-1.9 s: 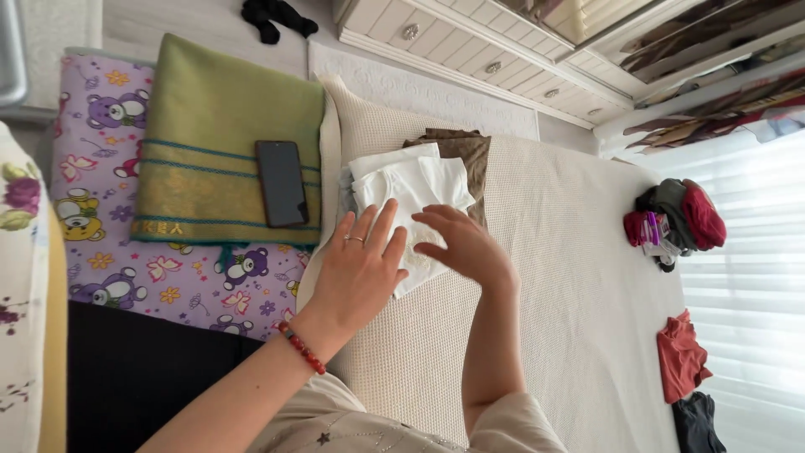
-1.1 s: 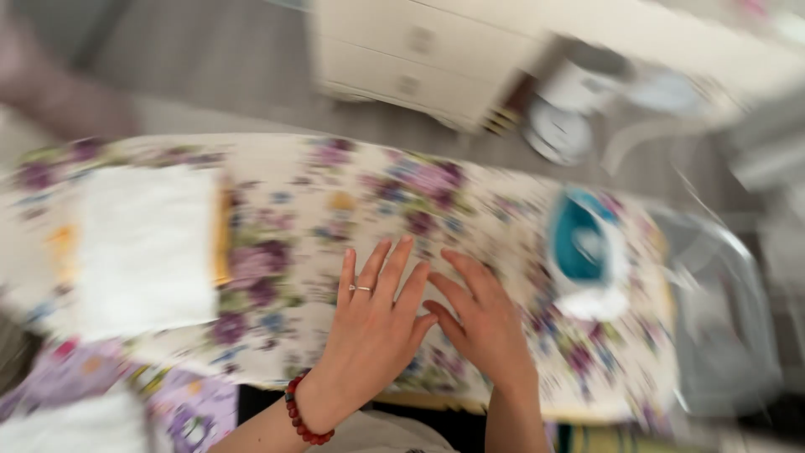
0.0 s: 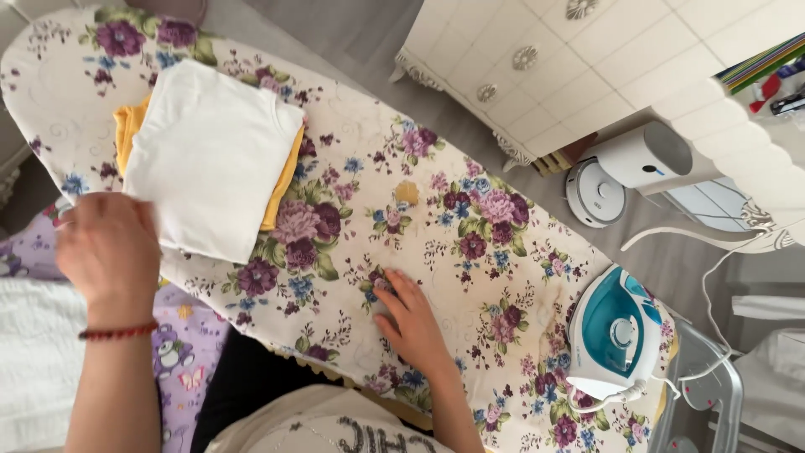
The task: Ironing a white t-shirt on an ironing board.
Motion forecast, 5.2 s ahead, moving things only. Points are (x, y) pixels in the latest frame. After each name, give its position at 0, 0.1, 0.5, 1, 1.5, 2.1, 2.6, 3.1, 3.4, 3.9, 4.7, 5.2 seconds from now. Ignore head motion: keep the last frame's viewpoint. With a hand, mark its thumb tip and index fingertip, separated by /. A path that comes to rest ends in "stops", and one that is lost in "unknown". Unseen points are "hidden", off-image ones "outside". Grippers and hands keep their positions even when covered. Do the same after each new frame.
white t-shirt with faint palm print: (211, 161) (211, 161) (311, 246) (481, 326) (552, 321) (540, 279) (643, 78) (434, 240) (430, 254) (432, 259) (434, 254) (429, 252)
left hand: (133, 213)/(115, 224) (201, 215)/(190, 216) (416, 357)/(420, 347) (366, 238)/(353, 226) (538, 376)/(572, 361) (433, 174)/(412, 187) (459, 27)/(492, 10) (342, 329)/(336, 320) (340, 297)/(345, 294) (385, 167)/(378, 173) (378, 190)/(370, 190) (369, 198)/(357, 202)
right hand: (378, 318)/(376, 291) (380, 319)/(381, 295) (411, 344)/(421, 300) (625, 372)/(623, 362) (512, 386)/(535, 355) (800, 264)/outside outside (496, 380)/(493, 368) (491, 389)/(486, 368) (533, 233)/(537, 238) (522, 249)/(530, 255) (519, 259)/(520, 266)

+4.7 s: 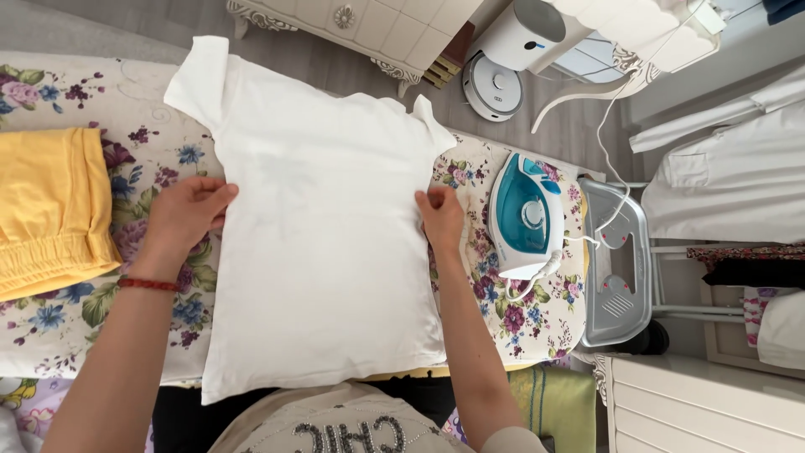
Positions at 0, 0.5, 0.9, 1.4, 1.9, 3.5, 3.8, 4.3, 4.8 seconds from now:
white t-shirt with faint palm print: (324, 233) (319, 232) (315, 227) (310, 228) (315, 246) (317, 224) (312, 215) (347, 66) outside
left hand: (233, 188)/(229, 190) (226, 201)/(217, 208) (229, 233)/(213, 239) (368, 361)/(370, 348) (383, 356)/(378, 356) (275, 367)/(264, 349) (213, 321)/(196, 309) (151, 42)/(134, 17) outside
right hand: (419, 191)/(431, 194) (421, 202)/(426, 208) (428, 216)/(427, 214) (444, 285)/(442, 279) (413, 357)/(416, 325) (457, 305)/(469, 281) (462, 321)/(463, 291) (555, 103)/(553, 61) outside

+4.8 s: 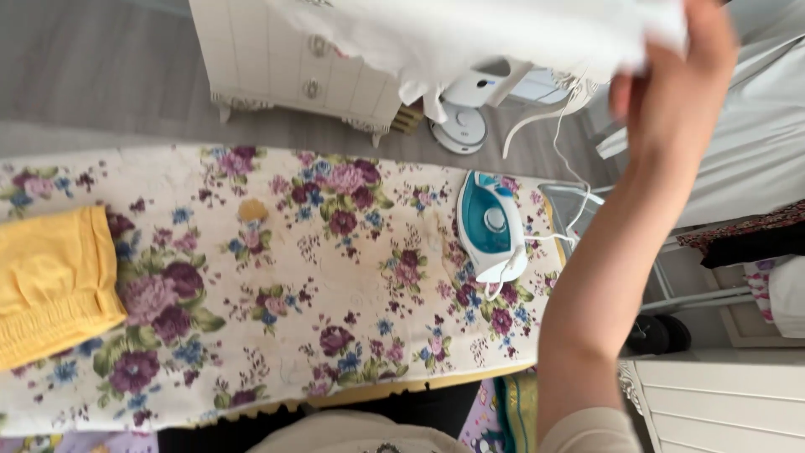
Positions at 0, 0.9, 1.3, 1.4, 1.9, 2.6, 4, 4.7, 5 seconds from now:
white t-shirt with faint palm print: (491, 38) (317, 282) (318, 279) (322, 278) (333, 271) (321, 279) (324, 274) (322, 278) (326, 259)
left hand: (94, 119)/(125, 95) (222, 330)/(215, 333) (239, 208)/(246, 228) (241, 209)/(242, 225) (247, 191)/(234, 204) (246, 273)/(231, 285) (232, 346)/(224, 357) (235, 352)/(213, 373) (264, 352)/(243, 340)
right hand: (643, 53)/(635, 22) (429, 349)/(424, 331) (406, 210)/(412, 224) (413, 204)/(416, 216) (419, 195)/(426, 201) (409, 263)/(411, 266) (426, 325)/(421, 327) (424, 325)/(430, 332) (415, 327)/(424, 311)

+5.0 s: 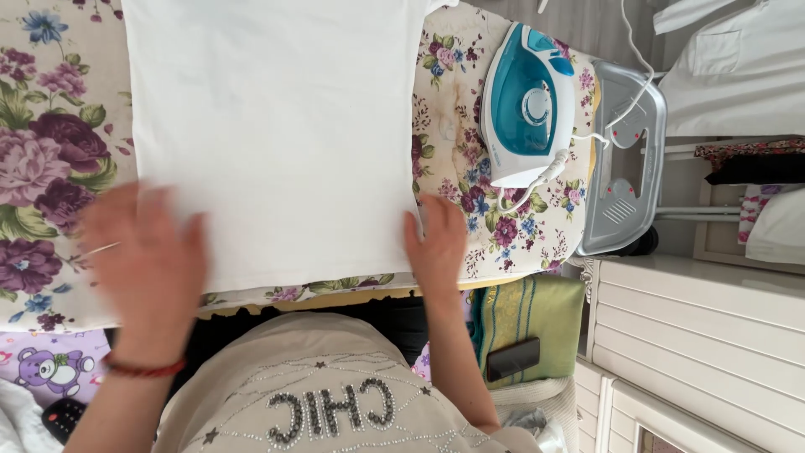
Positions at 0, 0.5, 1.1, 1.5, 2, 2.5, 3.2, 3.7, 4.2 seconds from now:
teal and white steam iron: (528, 107) (528, 107) (528, 107) (528, 107) (528, 107) (528, 107) (528, 107) (526, 97) (370, 47)
left hand: (205, 219)/(172, 202) (296, 228)/(256, 170) (274, 154)/(254, 111) (278, 155)/(258, 109) (278, 136)/(255, 95) (282, 62)/outside (272, 93)/(221, 34) (264, 101)/(212, 39) (258, 105)/(211, 51)
right hand: (403, 214)/(419, 196) (319, 214)/(338, 167) (290, 155)/(304, 107) (290, 149)/(319, 98) (289, 129)/(326, 80) (338, 39)/(379, 2) (369, 120)/(402, 87) (535, 87)/(554, 79) (400, 56)/(400, 1)

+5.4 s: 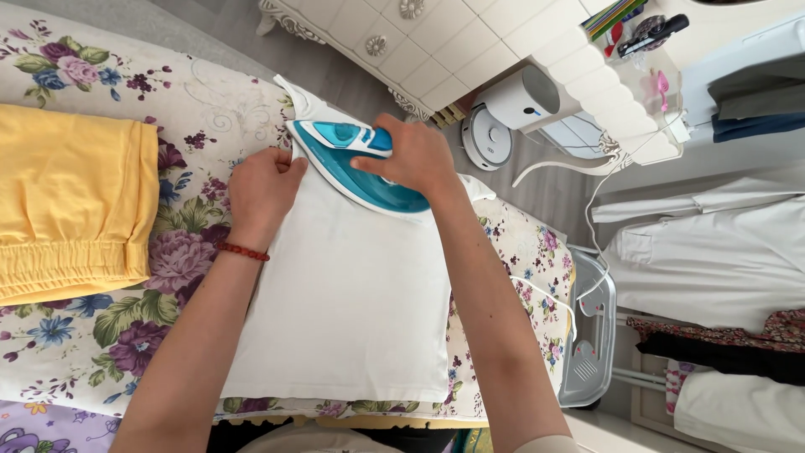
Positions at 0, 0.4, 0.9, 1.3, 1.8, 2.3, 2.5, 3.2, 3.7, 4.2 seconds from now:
teal and white steam iron: (362, 167) (353, 162) (357, 165) (352, 169) (356, 190) (357, 228) (354, 222) (345, 218) (357, 228) (352, 235)
left hand: (304, 161)/(294, 167) (308, 200)/(291, 205) (302, 198)/(287, 206) (301, 201)/(286, 208) (286, 226)/(271, 235) (277, 225)/(265, 235) (278, 224)/(266, 238) (277, 226)/(265, 241) (275, 242)/(262, 255) (268, 249)/(256, 255)
right hand: (352, 167)/(379, 134) (345, 160)/(367, 127) (347, 161)/(369, 136) (344, 170)/(362, 137) (344, 187)/(365, 161) (345, 230)/(362, 197) (342, 224)/(362, 192) (329, 218)/(354, 189) (350, 193)/(354, 200) (351, 179)/(359, 215)

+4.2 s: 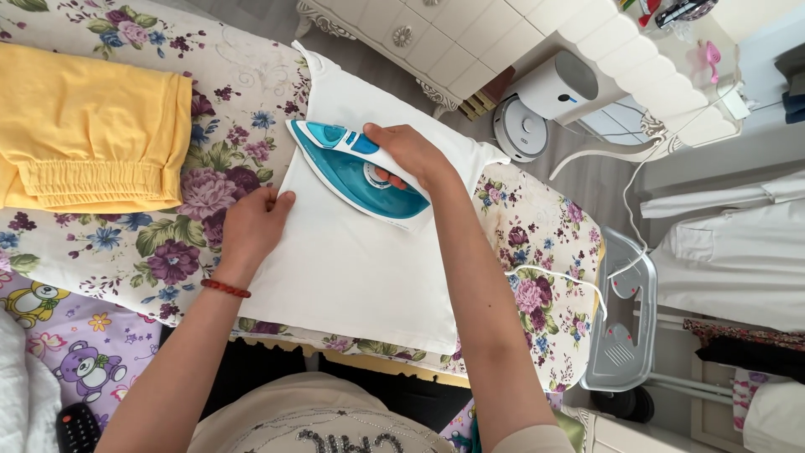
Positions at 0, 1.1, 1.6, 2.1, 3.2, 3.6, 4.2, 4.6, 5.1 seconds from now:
teal and white steam iron: (360, 170) (359, 204) (353, 205) (348, 209) (345, 244) (337, 244) (329, 251) (310, 285) (293, 262)
left hand: (291, 195)/(280, 204) (293, 227)/(280, 239) (292, 229)/(279, 237) (274, 236)/(265, 244) (280, 283)/(265, 297) (272, 293)/(260, 308) (259, 311)/(255, 320) (247, 336)/(243, 353) (241, 343)/(234, 359)
right hand: (362, 123)/(369, 160) (353, 204)/(361, 186) (344, 208)/(357, 189) (337, 212)/(353, 192) (346, 261)/(341, 230) (345, 262)/(339, 231) (330, 266)/(329, 234) (325, 309)/(315, 270) (283, 230)/(306, 247)

